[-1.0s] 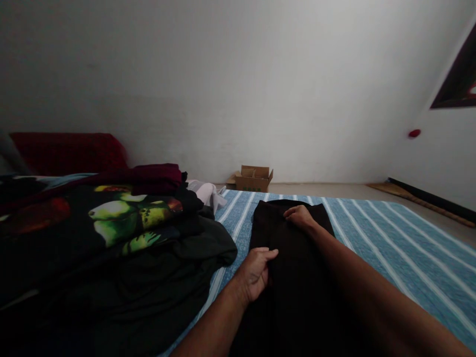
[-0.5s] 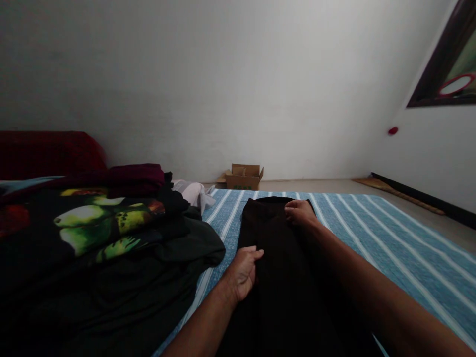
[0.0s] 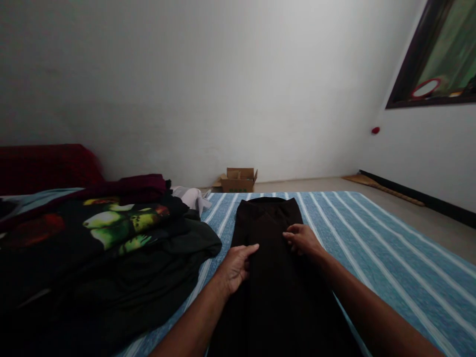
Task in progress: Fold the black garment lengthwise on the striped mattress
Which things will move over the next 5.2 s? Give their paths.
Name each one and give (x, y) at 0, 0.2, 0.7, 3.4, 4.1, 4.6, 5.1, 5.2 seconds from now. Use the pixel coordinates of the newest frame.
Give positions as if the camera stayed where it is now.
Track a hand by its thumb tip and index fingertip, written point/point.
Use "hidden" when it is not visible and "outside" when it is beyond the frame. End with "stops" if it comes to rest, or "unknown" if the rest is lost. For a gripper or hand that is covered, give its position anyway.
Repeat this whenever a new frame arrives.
black garment: (271, 276) (271, 283) (274, 296) (270, 275) (274, 270) (273, 264) (268, 259) (267, 259)
left hand: (261, 248)/(259, 251) (266, 271)/(262, 268) (269, 284)/(267, 280) unknown
right hand: (284, 234)/(285, 235) (282, 242)/(286, 247) (286, 260)/(294, 273) (290, 291)/(298, 303) (290, 289)/(294, 298) (290, 260)/(290, 267) (268, 227)/(270, 234) (265, 227)/(267, 232)

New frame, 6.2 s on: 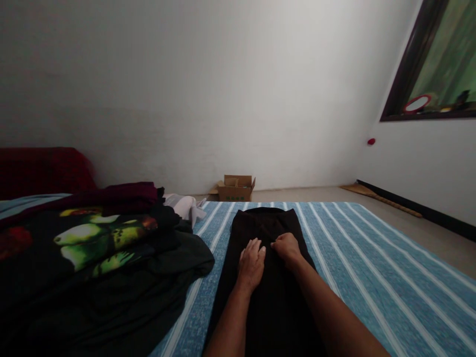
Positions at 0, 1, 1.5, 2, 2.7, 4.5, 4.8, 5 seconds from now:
black garment: (269, 281) (267, 299) stops
left hand: (262, 249)/(263, 241) (242, 250)/(244, 246) (259, 257)/(264, 247) (247, 257)/(246, 248) (245, 260)/(251, 265) (271, 266)/(259, 267) (262, 261)/(255, 259) (254, 258)/(254, 261)
right hand: (271, 247)/(274, 248) (284, 260)/(283, 263) (273, 263)/(277, 266) (278, 261)/(288, 264) (283, 257)/(289, 265) (279, 268)/(285, 273) (286, 267)/(293, 271) (288, 266)/(297, 270)

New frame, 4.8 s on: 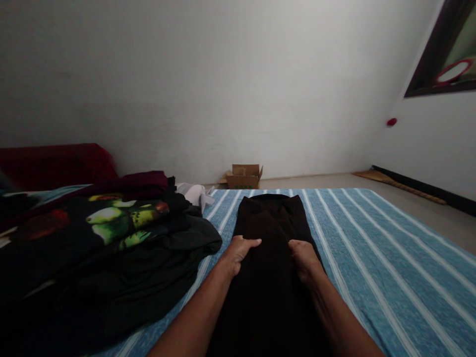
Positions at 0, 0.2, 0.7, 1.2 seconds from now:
left hand: (263, 241)/(258, 240) (256, 239)/(256, 242) (254, 238)/(262, 243) (249, 253)/(254, 256)

